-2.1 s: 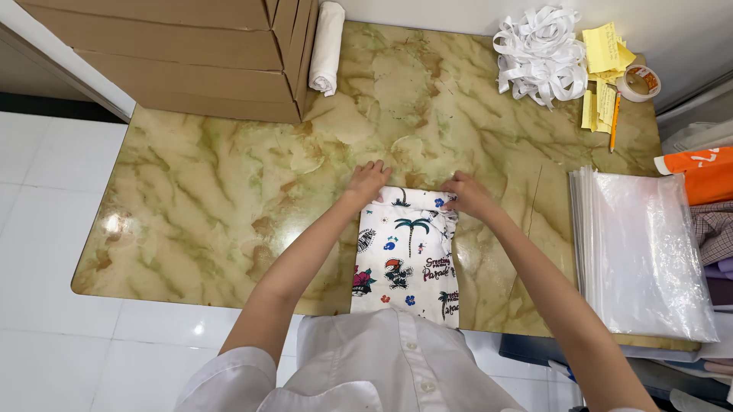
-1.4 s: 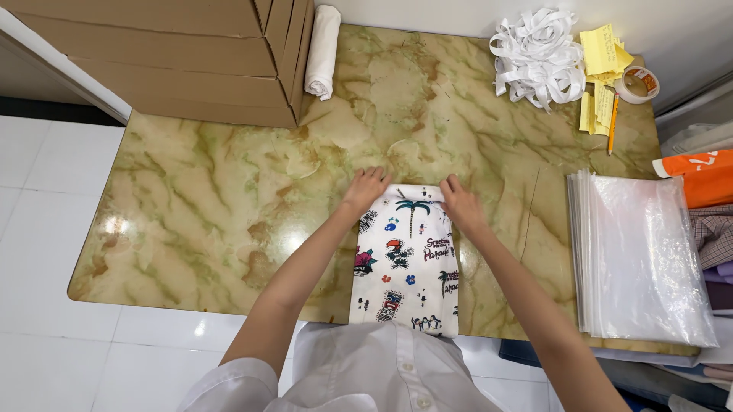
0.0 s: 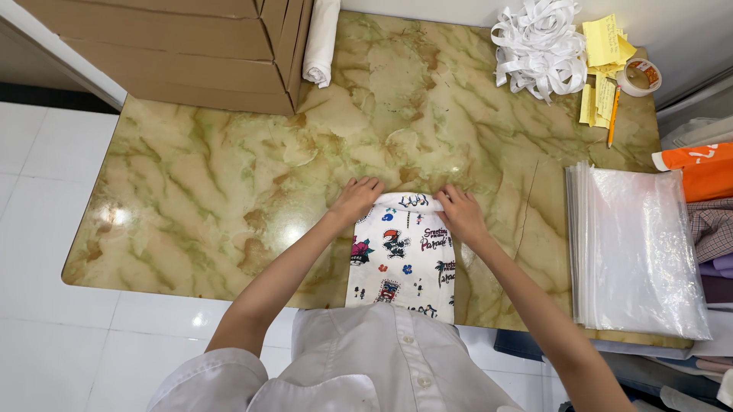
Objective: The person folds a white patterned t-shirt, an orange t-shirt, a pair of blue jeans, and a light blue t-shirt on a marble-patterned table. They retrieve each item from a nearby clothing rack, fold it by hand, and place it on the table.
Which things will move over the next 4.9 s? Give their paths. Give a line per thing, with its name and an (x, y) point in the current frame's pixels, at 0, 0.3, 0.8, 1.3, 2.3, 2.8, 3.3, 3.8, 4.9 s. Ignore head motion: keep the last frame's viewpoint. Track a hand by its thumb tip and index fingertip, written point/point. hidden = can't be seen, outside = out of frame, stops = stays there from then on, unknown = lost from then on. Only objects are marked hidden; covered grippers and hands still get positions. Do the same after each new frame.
white patterned t-shirt: (402, 254) (403, 259) (404, 261) (405, 264) (405, 258) (409, 261) (407, 263) (408, 258) (412, 267)
left hand: (369, 203)/(379, 191) (368, 202)/(377, 201) (355, 209)/(368, 211) (386, 222)/(390, 206) (374, 202)/(383, 191) (363, 205)/(380, 196) (396, 205)/(394, 194) (391, 217)/(390, 195) (384, 222)/(403, 211)
right hand: (437, 210)/(437, 199) (438, 215)/(436, 209) (440, 224)/(439, 219) (436, 232)/(438, 223) (440, 219)/(437, 199) (449, 214)/(442, 193) (436, 232)/(437, 204) (445, 215)/(440, 201) (446, 234)/(443, 226)

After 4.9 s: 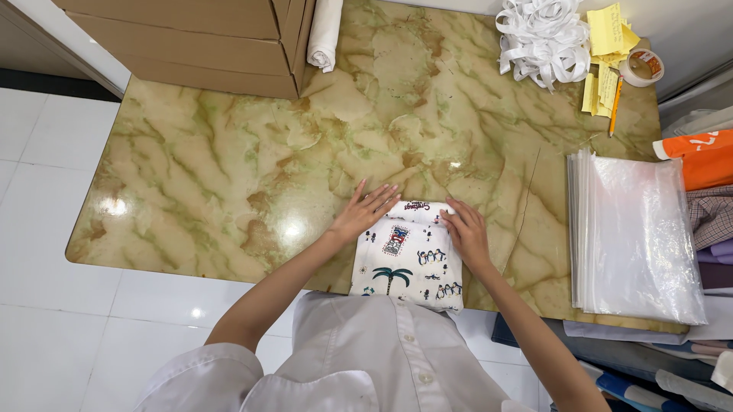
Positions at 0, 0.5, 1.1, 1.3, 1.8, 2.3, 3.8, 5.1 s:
white patterned t-shirt: (409, 252) (409, 256) (414, 244) (420, 237) (424, 237) (424, 235) (436, 223) (440, 218)
left hand: (382, 208)/(401, 196) (390, 217)/(395, 209) (386, 209)/(395, 183) (389, 200)/(396, 181) (382, 204)/(368, 170) (380, 189)/(363, 162) (395, 189)/(380, 156) (422, 209)/(421, 190)
right hand: (443, 220)/(440, 213) (447, 222)/(447, 206) (444, 222)/(442, 196) (447, 215)/(447, 195) (449, 213)/(444, 193) (462, 222)/(448, 211) (469, 212)/(466, 193) (472, 225)/(479, 203)

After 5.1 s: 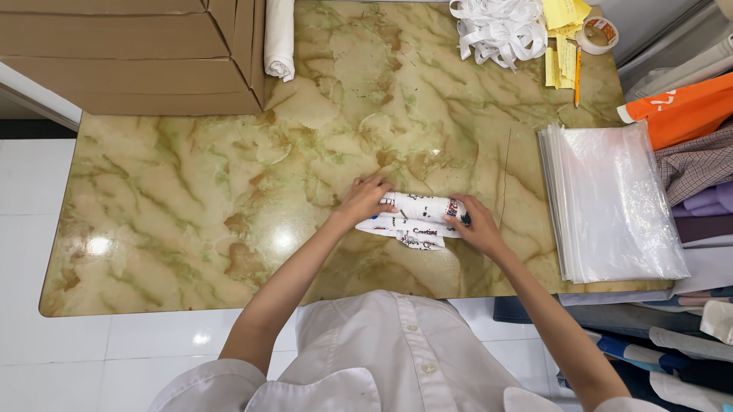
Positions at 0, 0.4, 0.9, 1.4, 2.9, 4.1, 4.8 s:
white patterned t-shirt: (415, 216) (422, 212) (427, 215) (418, 212) (387, 136) (316, 57) (308, 28)
left hand: (396, 211)/(392, 191) (389, 217)/(394, 195) (398, 223)/(404, 197) (419, 237)/(423, 195) (401, 154)/(425, 154) (320, 40)/(302, 38) (326, 56)/(325, 43)
right hand: (446, 220)/(450, 197) (450, 229)/(456, 202) (444, 228)/(462, 213) (421, 235)/(427, 201) (424, 178)/(436, 145) (361, 87)/(372, 77) (365, 86)/(366, 81)

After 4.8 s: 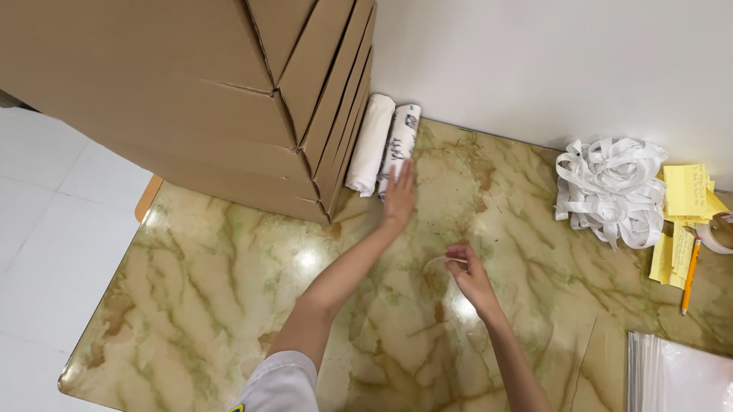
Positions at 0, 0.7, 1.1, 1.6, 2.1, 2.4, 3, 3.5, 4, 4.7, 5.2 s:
white patterned t-shirt: (400, 149) (395, 151) (396, 167) stops
left hand: (411, 190)/(413, 174) (402, 214)/(404, 197) (468, 301)/(471, 294) outside outside outside unknown
right hand: (449, 262)/(450, 249) (469, 281)/(472, 268) (575, 369)/(574, 358) outside unknown

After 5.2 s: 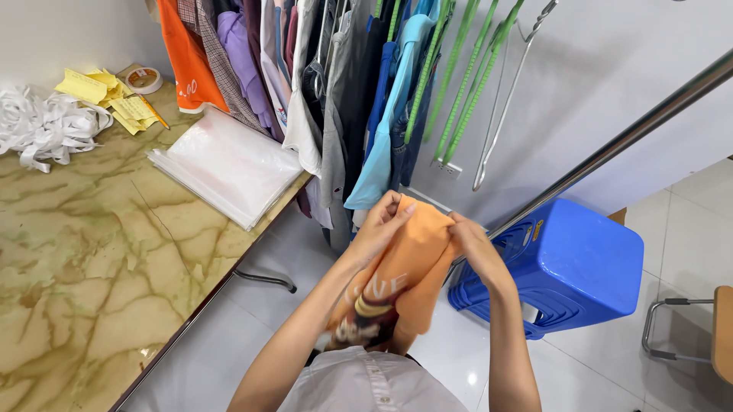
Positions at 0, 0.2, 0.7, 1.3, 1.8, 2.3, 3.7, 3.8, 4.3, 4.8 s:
light orange printed t-shirt: (395, 277) (388, 278) (410, 262) (404, 277) (401, 262) (373, 266) (217, 336) (209, 317) (212, 310) (233, 302)
left hand: (410, 206)/(402, 211) (414, 215)/(399, 222) (409, 217)/(408, 211) (409, 215)/(402, 196) (386, 248)/(377, 240) (302, 261)/(284, 265) outside/(71, 411) (43, 392)/(58, 380) (153, 305)/(147, 287) (139, 301)/(142, 285)
right hand: (448, 226)/(444, 236) (433, 226)/(433, 222) (417, 239)/(410, 230) (423, 229)/(413, 220) (438, 235)/(432, 226) (426, 221)/(420, 218) (231, 226)/(241, 232) (216, 221)/(224, 229) (180, 288)/(179, 301) (220, 267)/(216, 277)

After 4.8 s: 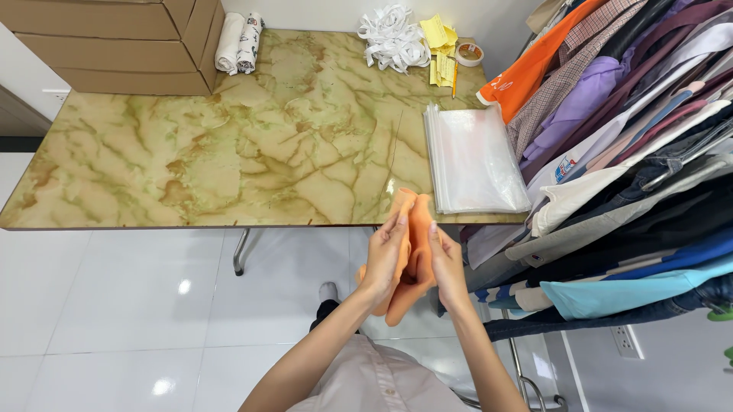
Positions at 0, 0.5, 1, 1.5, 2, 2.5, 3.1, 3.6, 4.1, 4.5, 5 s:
light orange printed t-shirt: (407, 257) (406, 270) (427, 272) (413, 264) (395, 225) (397, 242) (365, 228) (375, 239) (341, 219) (317, 167) (314, 152)
left hand: (404, 212)/(403, 201) (403, 214)/(419, 218) (412, 251)/(372, 191) (384, 190)/(386, 198) (375, 201)/(366, 204) (371, 222)/(368, 218) (340, 177)/(330, 199) (322, 221)/(310, 219) (304, 193)/(302, 181) (287, 119)/(287, 116) (275, 93)/(279, 83)
right hand: (436, 233)/(420, 234) (400, 240)/(399, 242) (440, 243)/(426, 232) (457, 246)/(449, 227) (484, 217)/(480, 219) (465, 197)/(462, 203) (406, 258)/(405, 234) (443, 223)/(437, 220) (395, 201)/(394, 204) (359, 130)/(360, 130) (347, 101)/(347, 109)

